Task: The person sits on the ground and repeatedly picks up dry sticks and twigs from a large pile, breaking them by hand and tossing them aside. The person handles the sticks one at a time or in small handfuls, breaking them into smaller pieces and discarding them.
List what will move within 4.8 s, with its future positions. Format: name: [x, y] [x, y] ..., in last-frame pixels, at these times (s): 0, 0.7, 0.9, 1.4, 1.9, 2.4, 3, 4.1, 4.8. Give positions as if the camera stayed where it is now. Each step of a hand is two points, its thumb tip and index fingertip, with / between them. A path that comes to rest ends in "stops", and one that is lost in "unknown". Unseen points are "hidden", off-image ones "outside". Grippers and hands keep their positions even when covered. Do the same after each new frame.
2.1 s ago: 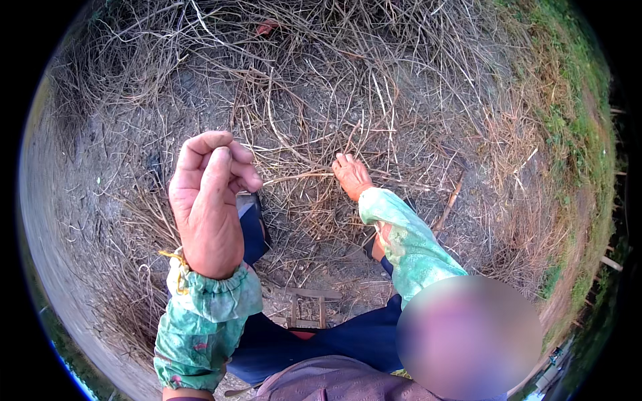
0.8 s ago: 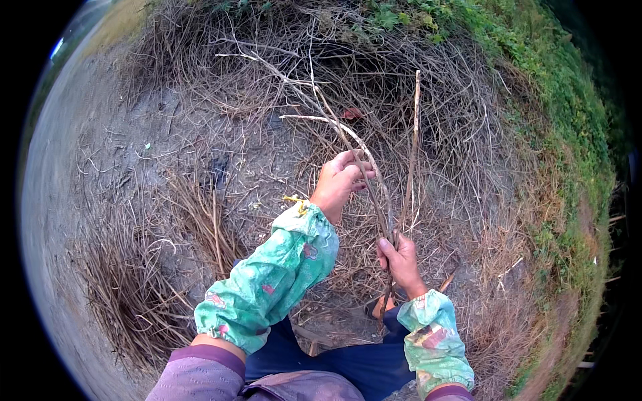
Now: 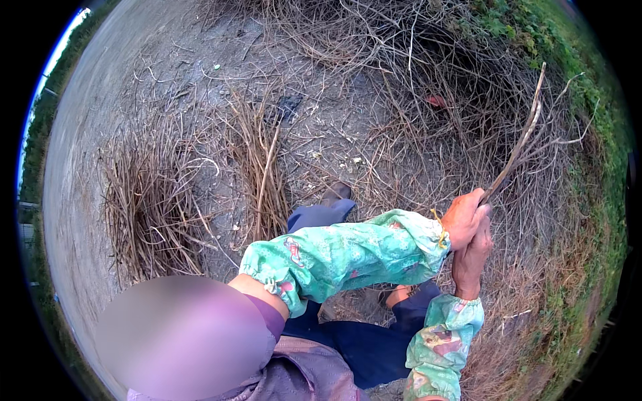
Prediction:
handful of thin dry sticks: [499, 182] [225, 147] hidden hidden hidden hidden hidden hidden hidden
thick forked tan branch: hidden hidden hidden hidden hidden [471, 202] [468, 173] [454, 274] [582, 291]
left hand: [488, 202]/[485, 199] [238, 151]/[229, 154] [277, 166]/[267, 160] [326, 174]/[318, 171] [350, 161]/[351, 156] [456, 191]/[457, 197] [449, 177]/[452, 185] [467, 185]/[471, 190] [480, 189]/[481, 182]
right hand: [466, 224]/[472, 216] [458, 249]/[461, 243] [464, 251]/[467, 245] [451, 253]/[455, 248] [439, 235]/[437, 239] [463, 214]/[468, 216] [463, 186]/[458, 190] [426, 363]/[426, 367] [599, 328]/[600, 321]

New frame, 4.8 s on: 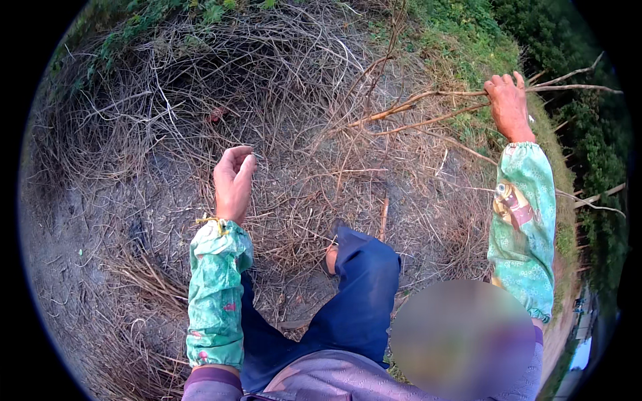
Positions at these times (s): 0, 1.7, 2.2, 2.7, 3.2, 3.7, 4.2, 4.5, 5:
thick forked tan branch: [441, 98] [299, 71] [285, 145] [305, 160] [360, 159] [444, 180] [408, 167] [380, 156] [357, 151]
dark tangled twigs: [366, 85] [225, 103] [246, 127] [276, 144] [221, 144] [150, 179] hidden hidden hidden
long slender side twigs: hidden hidden hidden hidden hidden hidden [317, 148] [273, 143] [263, 143]
left hand: [252, 157]/[252, 151] [259, 135]/[254, 140] [273, 150]/[271, 154] [291, 162]/[288, 166] [201, 143]/[215, 144] [126, 174]/[133, 168] [276, 158]/[276, 159] [270, 146]/[281, 148] [296, 168]/[306, 172]
right hand: [497, 95]/[491, 92] [542, 83]/[558, 68] [319, 206]/[322, 195] [304, 196]/[297, 187] [369, 150]/[360, 152] [447, 174]/[443, 175] [413, 161]/[394, 159] [393, 152]/[374, 154] [363, 145]/[356, 155]

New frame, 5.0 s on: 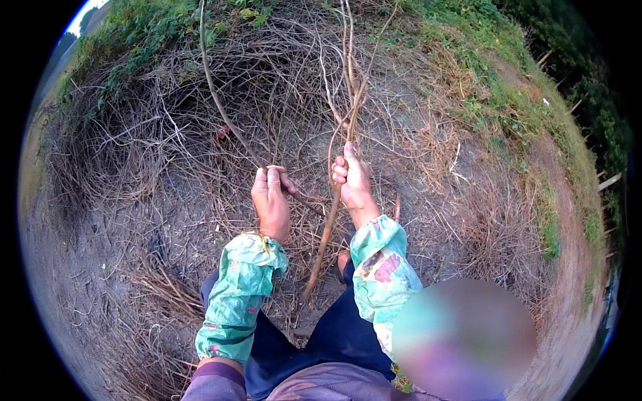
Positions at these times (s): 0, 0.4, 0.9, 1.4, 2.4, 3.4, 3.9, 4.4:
thick forked tan branch: [349, 150] [376, 153] [330, 163] [407, 179] [334, 159] [316, 159] [352, 149] [383, 166]
long slender side twigs: [251, 152] [211, 175] [216, 175] [148, 216] [208, 231] [188, 258] [214, 269] [213, 347]
left hand: [281, 172]/[291, 175] [237, 170]/[249, 167] [227, 177]/[239, 177] [169, 221]/[180, 219] [224, 235]/[235, 234] [197, 237]/[203, 233] [256, 252]/[260, 253] [254, 319]/[259, 320]
right hand: [354, 144]/[349, 155] [392, 143]/[375, 149] [333, 160]/[326, 172] [405, 166]/[399, 172] [326, 170]/[328, 176] [322, 172]/[321, 183] [352, 152]/[347, 165] [387, 156]/[383, 162]

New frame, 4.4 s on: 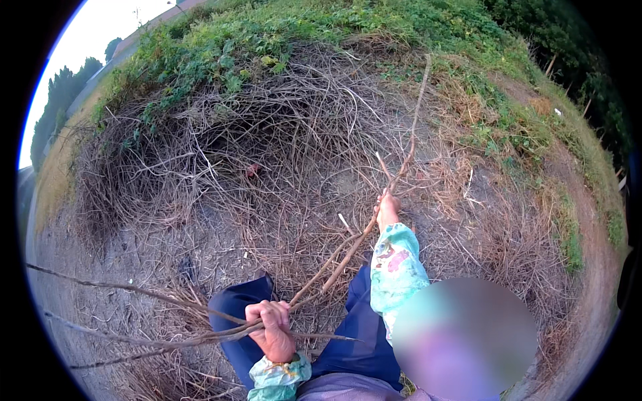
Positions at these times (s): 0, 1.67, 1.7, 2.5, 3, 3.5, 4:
thick forked tan branch: [387, 195] [356, 177] [350, 180] [134, 289] [204, 331] hidden hidden
long slender side twigs: [226, 331] [310, 206] [309, 215] hidden hidden hidden hidden
wooden-handled sickle: [412, 236] [412, 236] [412, 236] [412, 236] [412, 236] [409, 260] [409, 255]
left hand: [263, 309]/[268, 313] [319, 229]/[321, 227] [323, 232]/[326, 230] [132, 274]/[132, 272] [225, 335]/[222, 340] [177, 232]/[179, 228] [249, 196]/[260, 191]
right hand: [390, 186]/[387, 191] [361, 139]/[352, 148] [357, 143]/[349, 151] [352, 177]/[351, 176] [419, 285]/[422, 288] [402, 308]/[410, 311] [385, 288]/[386, 289]

